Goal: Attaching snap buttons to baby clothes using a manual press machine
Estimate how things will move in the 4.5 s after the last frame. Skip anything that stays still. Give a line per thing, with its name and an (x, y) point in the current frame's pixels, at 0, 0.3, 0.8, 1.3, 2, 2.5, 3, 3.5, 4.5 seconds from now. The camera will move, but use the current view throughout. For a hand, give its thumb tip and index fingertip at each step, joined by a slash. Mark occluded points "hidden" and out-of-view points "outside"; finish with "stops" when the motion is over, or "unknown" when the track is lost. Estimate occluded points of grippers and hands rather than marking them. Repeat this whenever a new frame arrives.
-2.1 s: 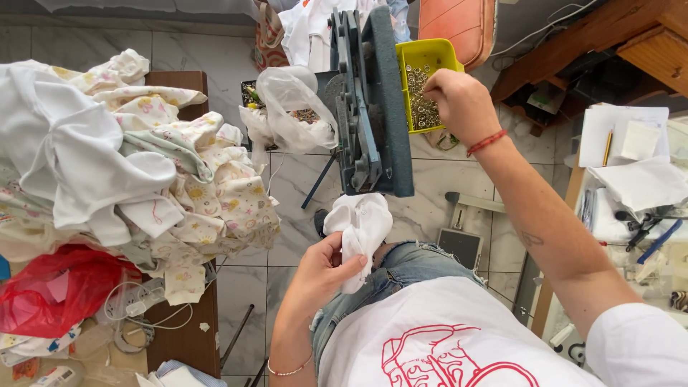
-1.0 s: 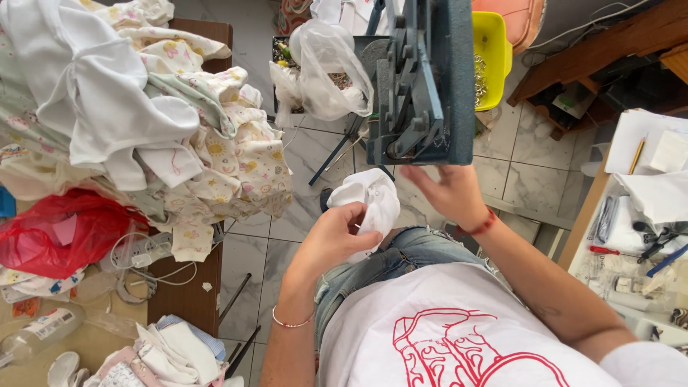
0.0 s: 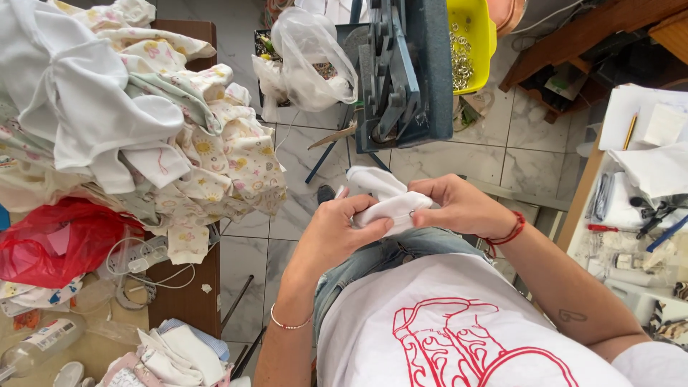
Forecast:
white baby bodysuit: (385, 200) (388, 196) (384, 203) (391, 204) (363, 195) (370, 175) (337, 153) (330, 144) (345, 188)
left hand: (387, 226)/(384, 220) (359, 206)/(347, 199) (390, 227)/(379, 221) (386, 225)/(376, 229) (383, 224)/(383, 226) (364, 160)/(363, 160) (356, 140)/(356, 144) (354, 140)/(354, 143) (355, 235)/(353, 239)
right hand: (405, 224)/(403, 219) (393, 215)/(394, 218) (391, 211)/(387, 212) (395, 211)/(390, 211) (395, 201)/(383, 178) (380, 155)/(376, 150) (381, 139)/(377, 133) (382, 142)/(384, 135) (377, 252)/(374, 239)

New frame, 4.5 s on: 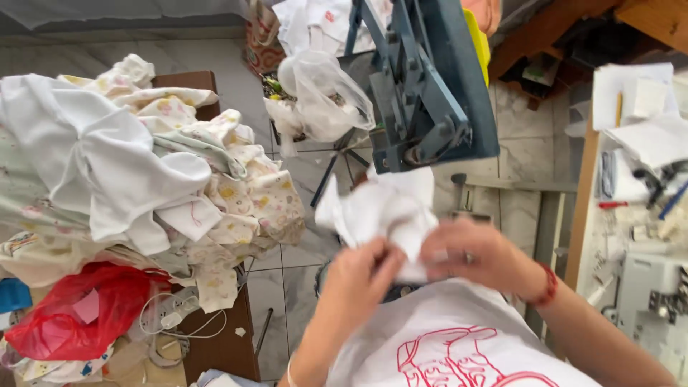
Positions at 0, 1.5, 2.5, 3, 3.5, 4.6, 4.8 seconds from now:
white baby bodysuit: (382, 215) (459, 225) (444, 204) (433, 197) (409, 201) (399, 213) (402, 203)
left hand: (400, 259)/(397, 263) (445, 242)/(445, 230) (473, 239)/(468, 230) (439, 228)/(444, 230) (428, 234)/(417, 235) (417, 231)/(401, 236) (429, 233)/(410, 235)
right hand: (425, 272)/(420, 260) (491, 268)/(477, 269) (479, 236)/(485, 226) (473, 134)/(463, 129) (428, 91)/(434, 90) (450, 94)/(456, 86) (446, 89)/(448, 91)

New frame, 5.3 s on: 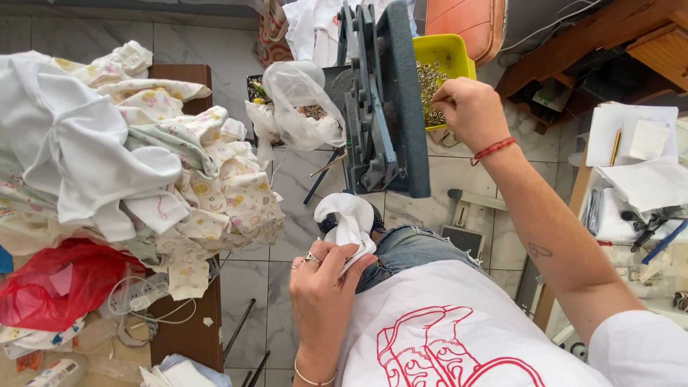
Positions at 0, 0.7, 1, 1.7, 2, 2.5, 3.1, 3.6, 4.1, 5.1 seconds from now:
white baby bodysuit: (346, 224) (339, 226) (338, 227) (339, 224) (340, 237) (346, 243) (353, 238) (366, 211) (350, 184) (337, 202)
left hand: (372, 257)/(353, 254) (359, 249)/(349, 246) (359, 250)/(350, 246) (363, 263)/(354, 257) (360, 272)/(363, 266) (362, 281)/(371, 280) (370, 272)/(356, 249) (356, 200)/(355, 204) (347, 179)/(347, 184) (346, 179)/(348, 183)
right hand: (437, 103)/(437, 103) (382, 156)/(380, 153) (376, 171)/(361, 162) (368, 259)/(367, 243) (386, 257)/(360, 257) (389, 273)/(390, 273) (381, 256)/(376, 258) (372, 195)/(372, 188) (390, 178)/(386, 168) (373, 164)/(366, 163)

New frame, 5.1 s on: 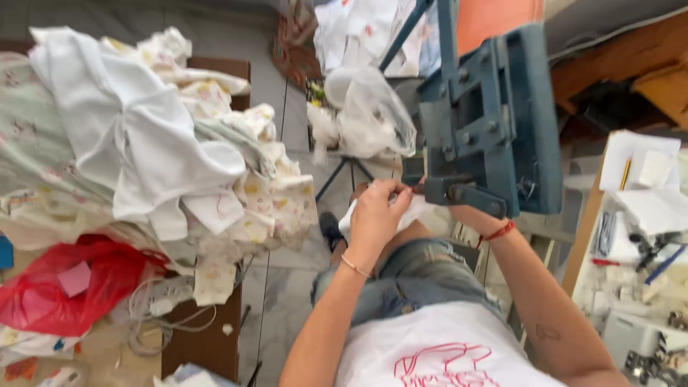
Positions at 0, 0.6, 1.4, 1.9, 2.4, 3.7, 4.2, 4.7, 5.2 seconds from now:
white baby bodysuit: (392, 212) (402, 250) (434, 339) outside (172, 167) hidden hidden (156, 134) (156, 134)
white baby bodysuit: hidden hidden outside outside outside outside (172, 350) (159, 338) (197, 319)
folded grey-patterned cloth: outside outside outside outside outside outside outside (213, 342) (185, 372)
left hand: (410, 191)/(408, 194) (413, 260)/(402, 252) (432, 327)/(433, 323) outside outside outside outside (212, 367)/(157, 383) outside
right hand: (429, 177)/(421, 175) (424, 263)/(419, 252) (441, 304)/(431, 307) (341, 344)/(331, 322) (203, 154)/(174, 157) outside (230, 305)/(210, 299) outside/(127, 352) (187, 361)/(167, 321)

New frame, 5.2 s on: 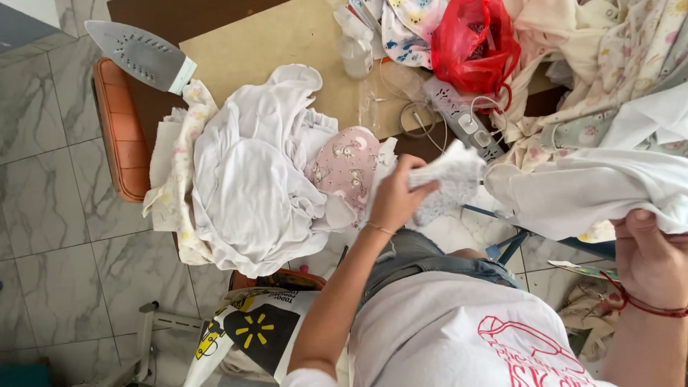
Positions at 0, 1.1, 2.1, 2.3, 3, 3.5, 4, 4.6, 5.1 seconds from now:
white baby bodysuit: (591, 191) (640, 302) outside outside outside outside outside outside outside
folded grey-patterned cloth: (449, 181) (356, 152) stops
left hand: (436, 186)/(422, 172) (617, 277)/(606, 283) outside outside outside outside outside outside outside
right hand: (634, 211)/(650, 176) outside/(679, 311) outside outside outside outside outside outside outside

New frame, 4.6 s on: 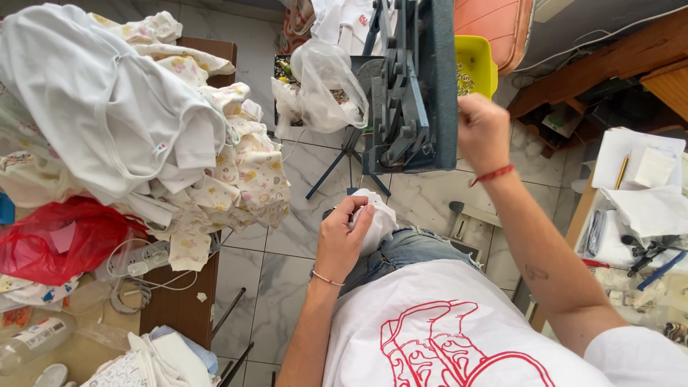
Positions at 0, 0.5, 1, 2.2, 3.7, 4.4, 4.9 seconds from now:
white baby bodysuit: (372, 218) (363, 210) (369, 203) (352, 181) (343, 248) (369, 234) (338, 220)
left hand: (368, 208)/(370, 206) (366, 196)/(370, 191) (373, 191)/(374, 188) (368, 169)/(367, 169) (299, 265)/(293, 247) (328, 207)/(378, 206) (352, 244)/(343, 216)
right hand: (443, 110)/(446, 120) (384, 149)/(388, 148) (384, 176)/(382, 166) (407, 159)/(406, 158) (376, 214)/(367, 215) (449, 128)/(456, 131) (423, 141)/(420, 135)

